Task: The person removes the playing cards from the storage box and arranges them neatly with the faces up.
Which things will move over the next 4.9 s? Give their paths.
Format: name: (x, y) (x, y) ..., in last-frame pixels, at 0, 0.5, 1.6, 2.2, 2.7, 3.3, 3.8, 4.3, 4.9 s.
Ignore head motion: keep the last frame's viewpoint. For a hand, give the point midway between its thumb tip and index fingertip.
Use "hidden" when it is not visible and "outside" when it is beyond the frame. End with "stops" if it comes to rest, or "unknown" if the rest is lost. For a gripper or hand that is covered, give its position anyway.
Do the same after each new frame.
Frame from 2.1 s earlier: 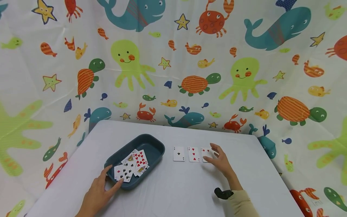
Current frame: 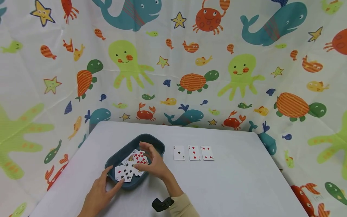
eight of spades card: (127, 172) (127, 172) (126, 172) (126, 172) (125, 167) (131, 156) (137, 152) (154, 147) (173, 141)
left hand: (114, 175) (114, 175) (114, 175) (114, 175) (114, 174) (114, 174) (114, 175) (115, 176) (115, 166)
right hand: (134, 154) (122, 161) (120, 173) (121, 173) (120, 169) (125, 156) (134, 151) (152, 146) (170, 139)

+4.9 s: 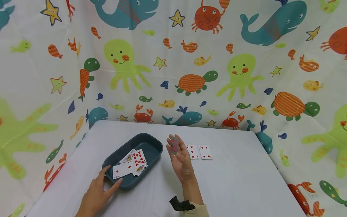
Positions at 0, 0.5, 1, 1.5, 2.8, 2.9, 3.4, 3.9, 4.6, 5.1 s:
eight of spades card: (175, 145) (190, 149) (206, 159) (217, 162) (222, 158) (222, 157) (221, 157) stops
left hand: (112, 174) (112, 174) (112, 177) (112, 177) (111, 177) (111, 177) (110, 181) stops
right hand: (172, 143) (187, 146) (204, 157) (215, 161) (218, 157) (217, 157) (215, 159) (214, 157) (213, 156) (203, 154)

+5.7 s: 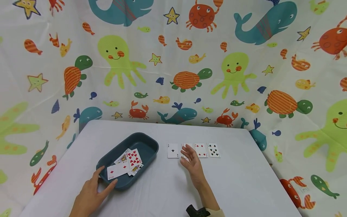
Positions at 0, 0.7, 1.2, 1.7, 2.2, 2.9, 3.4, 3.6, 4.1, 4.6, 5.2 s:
right hand: (181, 152) (153, 154) (127, 153) (113, 157) (108, 165) (108, 169) (108, 168) (108, 169) (110, 169) (109, 168) (112, 165)

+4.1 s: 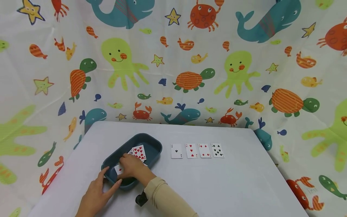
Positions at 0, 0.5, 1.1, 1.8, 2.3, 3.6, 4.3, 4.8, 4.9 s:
two of diamonds card: (119, 169) (119, 169) (121, 167) (121, 168) (124, 164) (167, 176) (177, 179) stops
right hand: (114, 171) (114, 171) (117, 168) (118, 168) (118, 163) (159, 177) (171, 182) stops

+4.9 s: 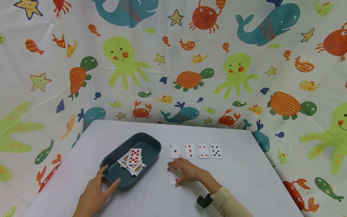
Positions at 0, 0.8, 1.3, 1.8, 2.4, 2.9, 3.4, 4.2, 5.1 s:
right hand: (168, 179) (163, 169) (155, 160) (142, 154) (130, 152) (126, 151) (125, 154) (125, 159) (122, 160)

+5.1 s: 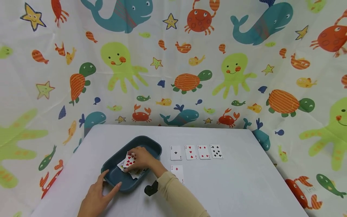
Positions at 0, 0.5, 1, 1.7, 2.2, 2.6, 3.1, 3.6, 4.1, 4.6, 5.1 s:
ten of hearts card: (130, 160) (133, 157) (147, 157) (172, 164) (184, 169) (191, 170) stops
right hand: (123, 163) (125, 159) (140, 159) (166, 165) (178, 169) (185, 172) (185, 175) (185, 176) unknown

